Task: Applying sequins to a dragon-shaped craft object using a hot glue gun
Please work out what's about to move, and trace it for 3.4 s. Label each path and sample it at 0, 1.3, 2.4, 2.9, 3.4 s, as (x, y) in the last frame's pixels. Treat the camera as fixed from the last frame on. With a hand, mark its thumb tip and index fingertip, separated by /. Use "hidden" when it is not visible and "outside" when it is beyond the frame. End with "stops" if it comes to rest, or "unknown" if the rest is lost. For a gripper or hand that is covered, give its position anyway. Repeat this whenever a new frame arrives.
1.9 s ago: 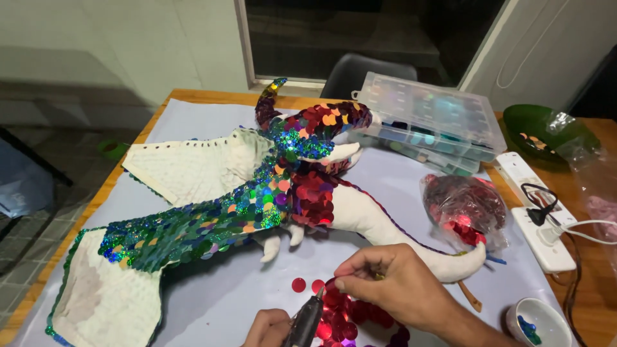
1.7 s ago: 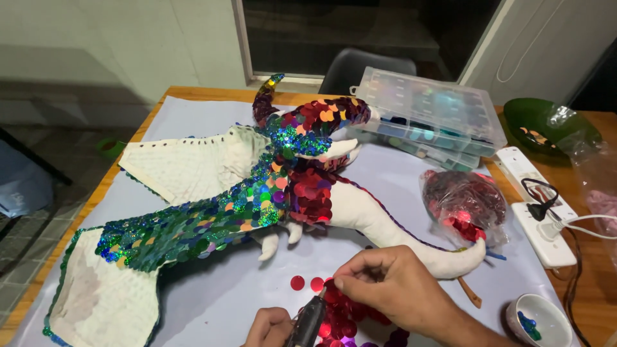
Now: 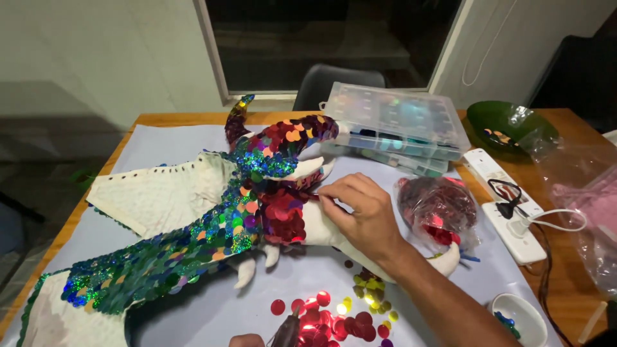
black hot glue gun: (287, 333) hidden outside outside outside
right hand: (323, 195)/(318, 195) (342, 296)/(341, 300) (325, 324)/(314, 313) (321, 315)/(322, 322) (318, 318)/(318, 323)

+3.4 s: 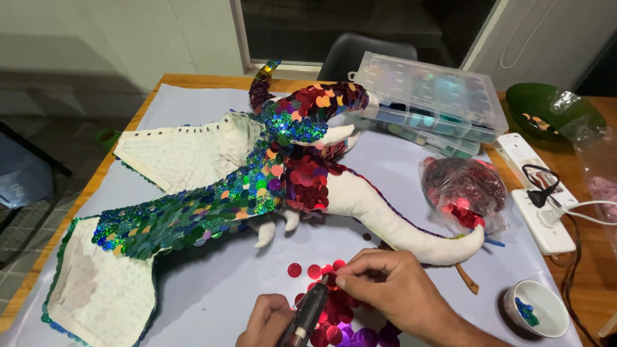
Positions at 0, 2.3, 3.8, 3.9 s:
black hot glue gun: (308, 315) (298, 305) (301, 316) (301, 316)
left hand: (295, 327)/(300, 333) (286, 311)/(286, 325) (308, 335)/(296, 327) (306, 334)/(295, 327)
right hand: (337, 278)/(336, 283) (373, 180)/(354, 160) (352, 276)/(352, 279) (350, 273)/(350, 278)

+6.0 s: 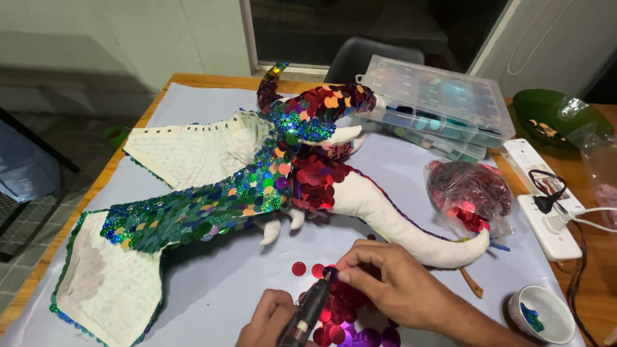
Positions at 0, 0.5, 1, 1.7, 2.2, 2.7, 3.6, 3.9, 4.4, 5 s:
black hot glue gun: (308, 312) (308, 313) (311, 312) hidden hidden hidden (289, 309) (288, 313) (293, 318) (302, 326)
purple round sequin: (331, 274) (330, 274) (333, 269) (337, 176) (338, 179) stops
red round sequin: hidden hidden hidden hidden hidden hidden hidden hidden (355, 288) (348, 274)
right hand: (337, 272)/(338, 281) (340, 273)/(342, 278) (343, 266)/(343, 276) (343, 177)/(350, 185) (354, 185)/(340, 179) (381, 193)/(340, 178) (366, 303)/(369, 296) (360, 299)/(359, 293) (356, 290)/(352, 289) (354, 273)/(336, 268)

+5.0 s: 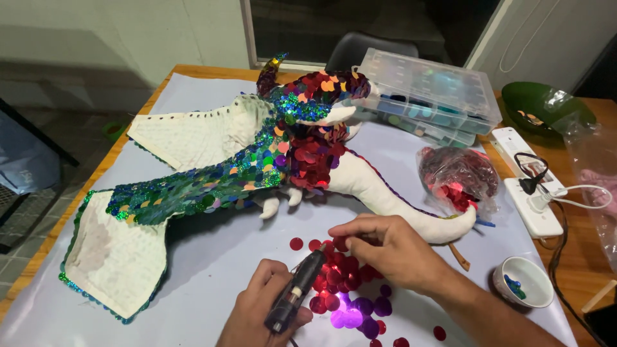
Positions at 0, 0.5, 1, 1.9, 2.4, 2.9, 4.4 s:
black hot glue gun: (297, 289) (295, 288) (296, 287) (299, 287) (291, 286) (293, 287) (297, 276)
red round sequin: (340, 242) (331, 247) (328, 245) (326, 241) (336, 173) stops
left hand: (315, 309)/(299, 293) (312, 308)/(298, 291) (313, 307)/(299, 288) (316, 305)/(298, 297) (309, 300)/(290, 294) (310, 302)/(288, 295) (285, 286)/(294, 291)
right hand: (346, 240)/(329, 237) (338, 241)/(337, 243) (336, 242)/(333, 252) (333, 240)/(330, 247) (340, 177)/(343, 180) (338, 173)/(334, 173) (342, 170)/(337, 146)

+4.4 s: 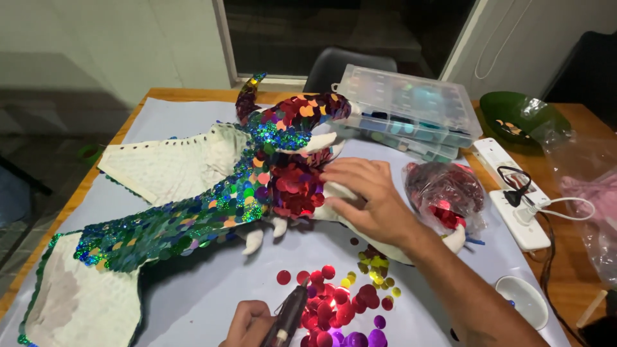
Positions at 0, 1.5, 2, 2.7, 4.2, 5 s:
black hot glue gun: (288, 317) (281, 323) (271, 326) (276, 326) stops
left hand: (275, 330)/(286, 334) (296, 345)/(282, 331) (289, 346)/(281, 330) (291, 345)/(286, 326) (296, 338)/(284, 324) (295, 341)/(281, 322)
right hand: (328, 202)/(322, 177) (320, 207)/(316, 184) (344, 323)/(349, 313) outside/(371, 333) (316, 205)/(314, 182) (316, 206)/(314, 181)

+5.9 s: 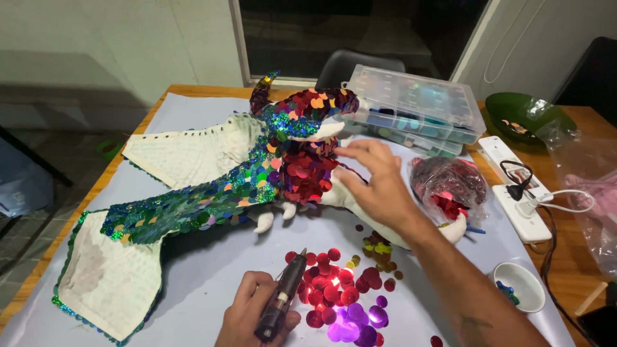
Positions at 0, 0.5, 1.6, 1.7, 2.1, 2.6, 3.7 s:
black hot glue gun: (281, 296) (281, 295) (286, 298) (286, 298) (291, 302) (294, 304) (296, 303)
purple round sequin: hidden hidden (335, 262) (336, 258) (335, 258) (327, 259) (322, 256)
left hand: (299, 311)/(286, 297) (294, 311)/(289, 298) (300, 316)/(290, 301) (300, 316)/(291, 300) (303, 321)/(295, 301) (308, 325)/(298, 307) (309, 321)/(290, 319)
right hand: (336, 176)/(332, 157) (352, 253)/(350, 250) (345, 262)/(336, 248) (344, 261)/(337, 259) (342, 256)/(341, 260) (335, 257)/(334, 263) (330, 258)/(328, 263)

